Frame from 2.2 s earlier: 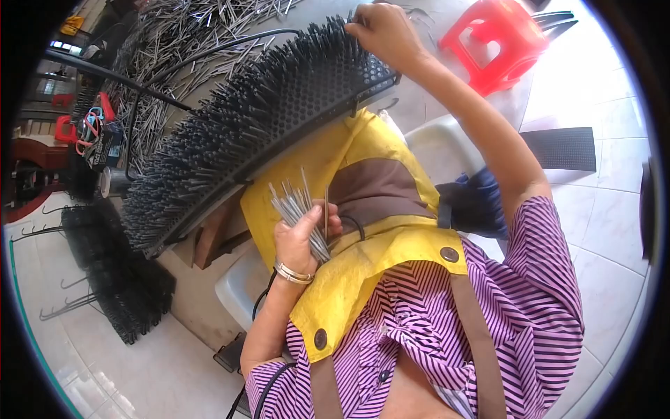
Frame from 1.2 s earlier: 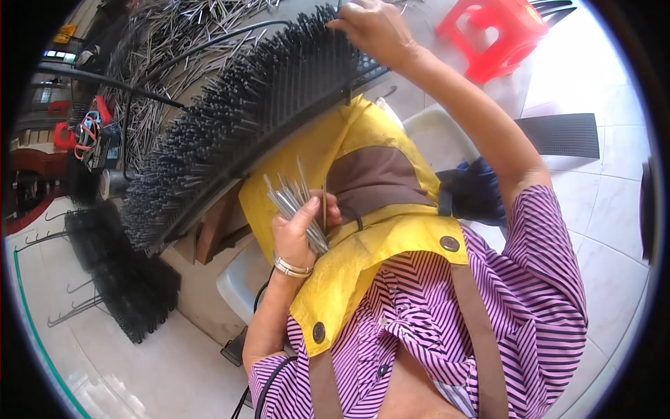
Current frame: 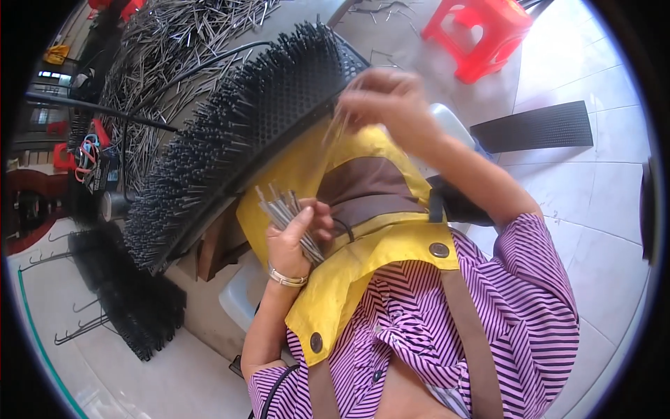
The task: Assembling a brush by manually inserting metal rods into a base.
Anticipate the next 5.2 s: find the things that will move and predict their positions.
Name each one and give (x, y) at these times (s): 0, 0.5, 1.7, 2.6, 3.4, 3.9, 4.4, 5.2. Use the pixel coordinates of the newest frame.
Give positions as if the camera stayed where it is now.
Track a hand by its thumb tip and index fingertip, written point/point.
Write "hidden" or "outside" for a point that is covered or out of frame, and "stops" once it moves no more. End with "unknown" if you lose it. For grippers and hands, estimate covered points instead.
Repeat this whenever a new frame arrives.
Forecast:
bundle of metal rods: (292, 222) (293, 216) (300, 213) (310, 207) (306, 211) (304, 214) (306, 210) (285, 216)
left hand: (307, 210)/(312, 200) (306, 201)/(310, 188) (317, 202)/(317, 183) (331, 204)/(340, 199) unknown
right hand: (349, 97)/(348, 100) (380, 16)/(379, 17) (349, 47)/(344, 41) (325, 186)/(320, 180) (375, 12)/(374, 9) (347, 33)/(347, 28) (311, 200)/(312, 203) (296, 41)/(295, 37)

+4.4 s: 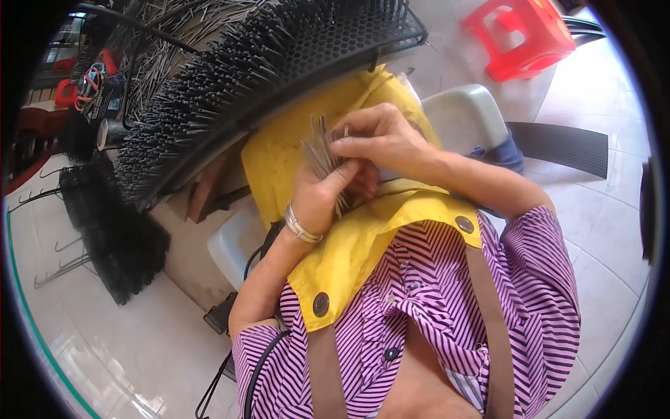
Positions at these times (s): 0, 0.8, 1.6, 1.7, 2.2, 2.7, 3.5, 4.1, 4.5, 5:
bundle of metal rods: (326, 160) (301, 163) (304, 162) (304, 162) (306, 162) (310, 163) (310, 163) (309, 162) (308, 162) hidden
left hand: (354, 163)/(364, 158) (320, 145)/(324, 137) unknown
right hand: (336, 149)/(334, 154) outside outside (287, 2)/outside (306, 78)/(321, 71) (341, 101)/(343, 105) outside outside outside outside

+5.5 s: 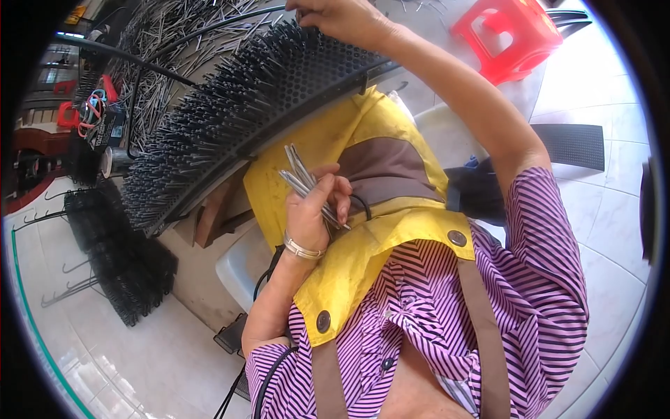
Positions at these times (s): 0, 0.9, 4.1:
right hand: (307, 17)/(304, 9) (313, 136)/(316, 142) (321, 15)/(319, 16)

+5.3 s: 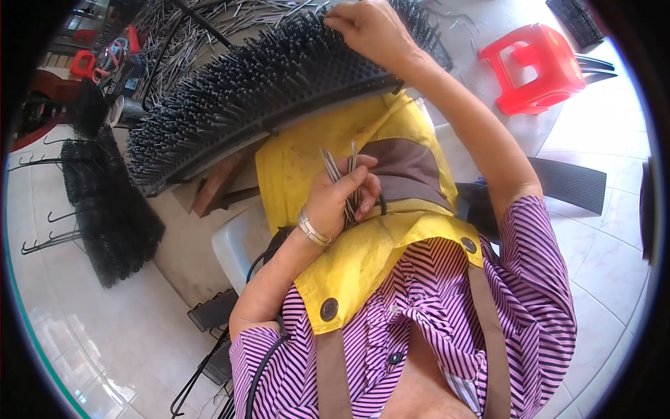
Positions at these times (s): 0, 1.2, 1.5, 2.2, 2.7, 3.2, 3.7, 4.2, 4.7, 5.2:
bundle of metal rods: (341, 181) (349, 182) (349, 181) (343, 179) (337, 176) (332, 188) (330, 185) (324, 148) (337, 148) (341, 152)
left hand: (361, 166)/(373, 163) (370, 175)/(382, 169) (371, 174)/(383, 168) (361, 164)/(377, 161) (359, 155)/(371, 151) (360, 181)/(371, 173) (358, 176)/(371, 176) (351, 146)/(365, 146) (349, 140)/(368, 139) (353, 144)/(377, 145)
right hand: (334, 18)/(338, 19) (339, 25)/(338, 20) (347, 15)/(354, 14) (353, 113)/(356, 108) (392, 80)/(386, 83) (390, 4)/(388, 4) (360, 17)/(360, 14) (351, 27)/(347, 22) (341, 26)/(340, 22) (353, 70)/(370, 65)

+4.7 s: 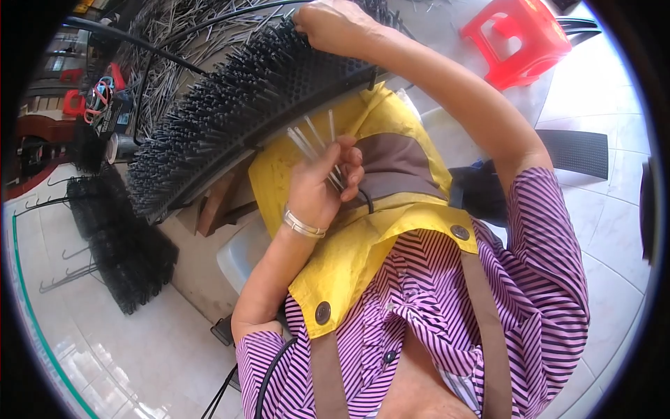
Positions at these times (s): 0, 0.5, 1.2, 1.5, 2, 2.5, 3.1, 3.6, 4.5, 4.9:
bundle of metal rods: (319, 154) (323, 157) (342, 177) (352, 179) (332, 177) stops
left hand: (329, 144)/(349, 140) (333, 148)/(358, 144) (361, 163)/(388, 165) (366, 176)/(389, 176) (343, 158)/(374, 156) (343, 161)/(375, 157) stops
right hand: (306, 32)/(305, 28) (321, 75)/(340, 66) (355, 140)/(353, 142) (353, 151)/(347, 148) (402, 14)/(393, 13) (401, 1)/outside (389, 15)/(387, 7) (385, 26)/(383, 17) (354, 4)/outside (345, 4)/outside

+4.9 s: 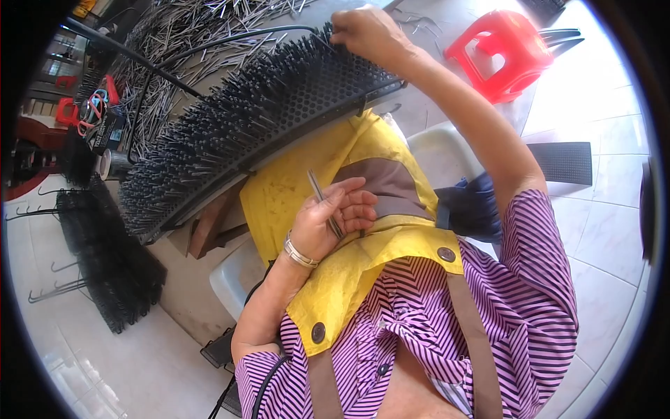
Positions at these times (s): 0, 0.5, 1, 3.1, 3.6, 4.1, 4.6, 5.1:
right hand: (336, 32)/(342, 24) (317, 33)/(317, 18) (318, 24)/(326, 18) (354, 34)/(358, 27) (347, 29)/(351, 21) (325, 32)/(333, 29) (320, 44)/(327, 38) (363, 107)/(381, 103)

